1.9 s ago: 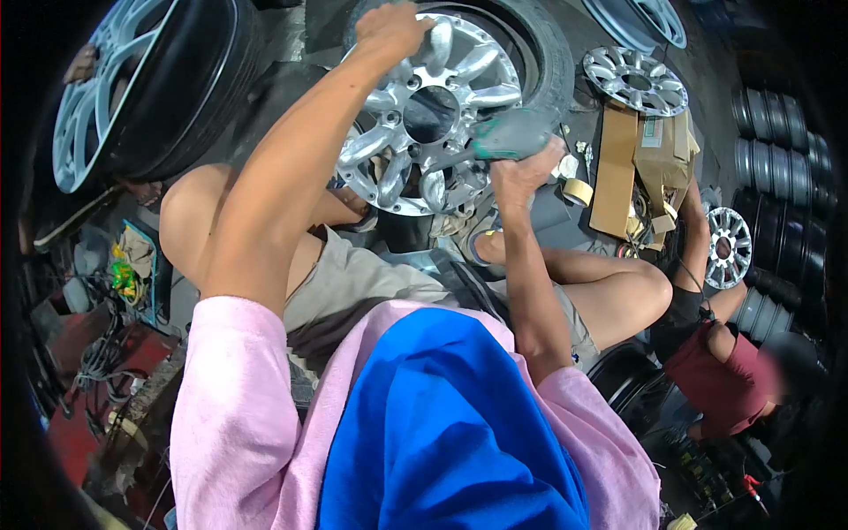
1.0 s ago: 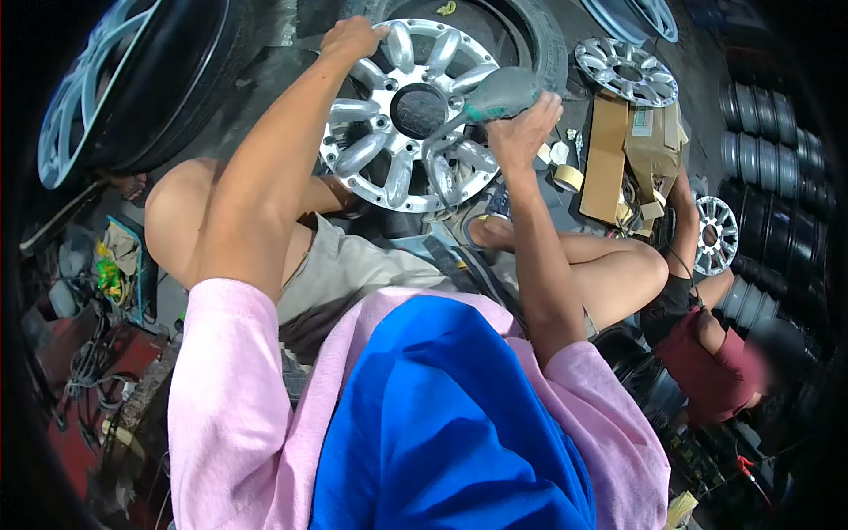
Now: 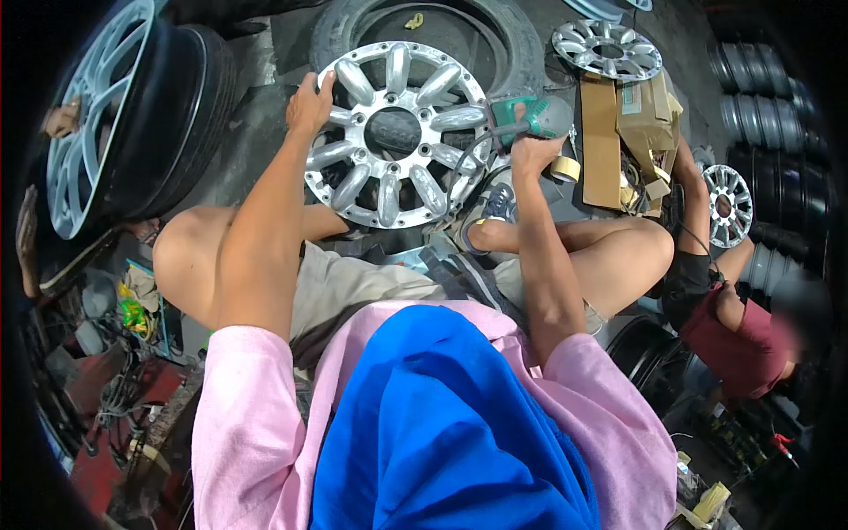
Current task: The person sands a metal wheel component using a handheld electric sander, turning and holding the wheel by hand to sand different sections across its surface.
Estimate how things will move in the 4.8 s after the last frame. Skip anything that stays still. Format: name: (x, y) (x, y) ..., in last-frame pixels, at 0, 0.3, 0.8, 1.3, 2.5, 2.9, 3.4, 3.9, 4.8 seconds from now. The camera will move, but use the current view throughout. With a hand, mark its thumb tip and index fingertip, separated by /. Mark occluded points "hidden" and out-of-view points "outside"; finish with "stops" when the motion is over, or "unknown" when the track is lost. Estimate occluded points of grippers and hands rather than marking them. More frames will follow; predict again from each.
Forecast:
green and gray electric sander: (530, 119) (534, 132) (506, 93) (485, 90) (484, 121) (511, 122) (408, 136) (515, 115) (478, 101)
right hand: (517, 104)/(556, 109) (521, 115)/(554, 120) (501, 105)/(528, 92) (490, 105)/(519, 89) (465, 124)/(503, 96) (489, 128)/(522, 101) (429, 143)/(425, 110) (493, 121)/(523, 97) (468, 120)/(477, 76)

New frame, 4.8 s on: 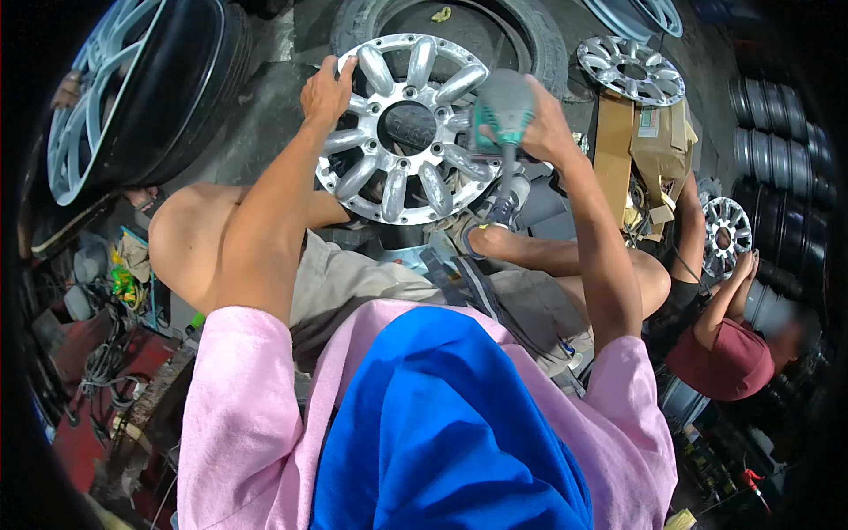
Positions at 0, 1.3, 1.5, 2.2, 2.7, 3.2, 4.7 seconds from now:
green and gray electric sander: (501, 109) (547, 125) (554, 131) (526, 112) (532, 91) (524, 98) (463, 83)
right hand: (488, 127)/(503, 83) (530, 116)/(562, 119) (543, 126)/(574, 130) (528, 118)/(556, 108) (533, 106)/(560, 99) (520, 110)/(552, 103) (465, 99)/(499, 78)

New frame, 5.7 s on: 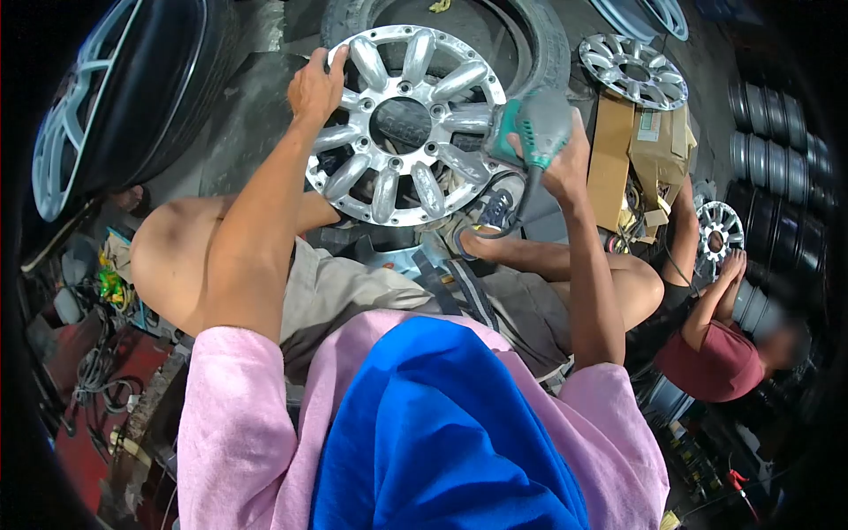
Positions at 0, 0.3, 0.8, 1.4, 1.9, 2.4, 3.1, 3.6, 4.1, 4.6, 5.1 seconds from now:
green and gray electric sander: (533, 129) (483, 135) (477, 136) (490, 129) (484, 132) (515, 124) (494, 131) (529, 120) (522, 110) (507, 105) (497, 96)
right hand: (513, 138)/(543, 110) (475, 145)/(498, 101) (465, 145)/(501, 106) (472, 133)/(521, 107) (475, 137)/(522, 108) (488, 122)/(546, 112) (488, 136)/(524, 105) (522, 126)/(555, 97) (502, 117)/(540, 82) (489, 113)/(520, 78) (480, 103)/(515, 73)

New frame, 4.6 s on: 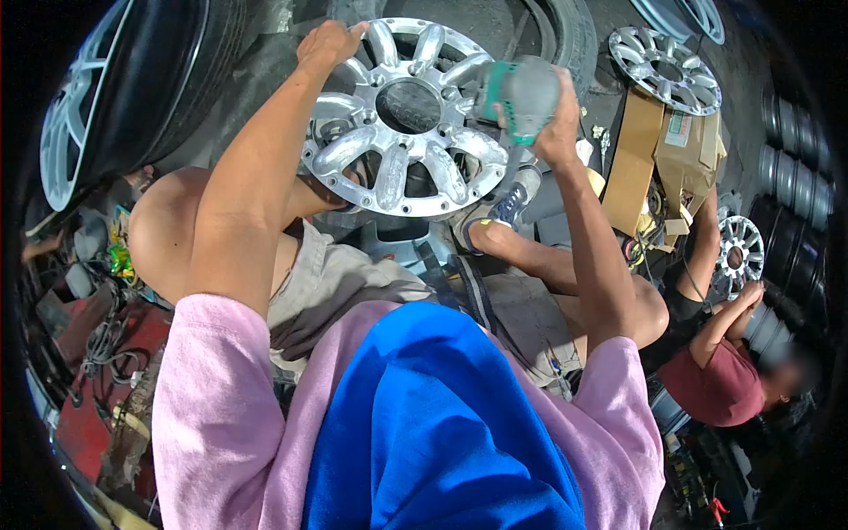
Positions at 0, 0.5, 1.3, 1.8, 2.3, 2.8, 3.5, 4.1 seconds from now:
green and gray electric sander: (521, 97) (511, 86) (556, 82) (501, 70) (503, 80) (540, 119) (512, 114) (519, 100)
right hand: (501, 105)/(537, 68) (492, 93)/(532, 62) (555, 96)/(582, 81) (519, 87)/(541, 64) (511, 100)/(533, 79) (517, 120)/(568, 92) (521, 117)/(534, 81) (500, 108)/(536, 70)

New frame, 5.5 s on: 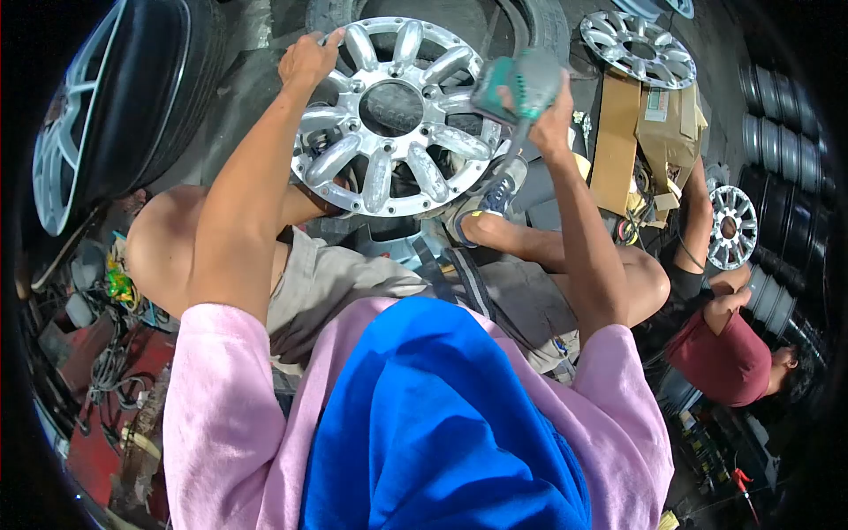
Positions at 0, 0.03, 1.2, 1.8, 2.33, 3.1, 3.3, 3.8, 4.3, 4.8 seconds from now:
silver spoked wheel center: (391, 111) (391, 111) (387, 109) (427, 120) (411, 114) (409, 110) (409, 110) (405, 109) stops
green and gray electric sander: (519, 86) (527, 85) (449, 97) (435, 117) (432, 121) (499, 124) (460, 126) (551, 108) (550, 112) (516, 123)
left hand: (342, 33)/(317, 35) (342, 33)/(317, 35) (335, 32)/(313, 38) (440, 167)/(453, 85) (421, 146)/(428, 82) (492, 142)/(517, 88) (456, 141)/(467, 84) (546, 131)/(565, 83) (543, 133)/(565, 88) (509, 141)/(535, 92)
right hand: (497, 96)/(531, 61) (499, 94)/(533, 61) (453, 112)/(494, 83) (436, 133)/(466, 99) (464, 174)/(490, 163) (430, 202)/(452, 171) (430, 198)/(450, 173) (431, 201)/(449, 182) (428, 201)/(446, 181) (429, 204)/(440, 182)

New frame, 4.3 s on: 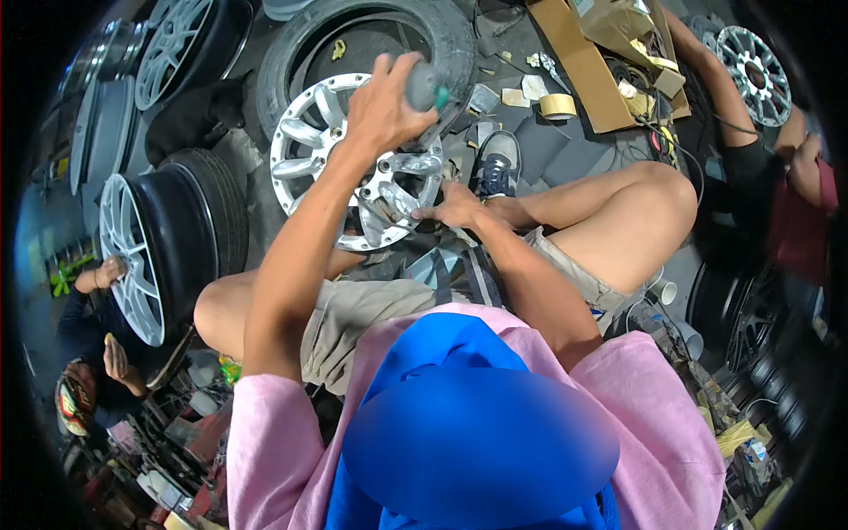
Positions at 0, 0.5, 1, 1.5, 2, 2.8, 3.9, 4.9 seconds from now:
silver spoked wheel center: (356, 160) (357, 162) (353, 161) (353, 161) (353, 161) (356, 161) (361, 159) (368, 138)
green and gray electric sander: (423, 89) (399, 120) (402, 160) (428, 154) (427, 153) (421, 112) (413, 70) (444, 95)
left hand: (431, 109)/(418, 61) (408, 137)/(392, 88) (409, 180)/(398, 129) (436, 177)/(415, 127) (433, 192)/(422, 130) (350, 98)/(326, 75) (286, 137)/(292, 157) (326, 67)/(312, 102)
right hand: (415, 218)/(434, 192) (412, 221)/(425, 196) (454, 245)/(466, 223) (454, 162)/(457, 139) (398, 131)/(454, 114) (418, 116)/(441, 69) (411, 73)/(414, 27) (443, 102)/(470, 61)

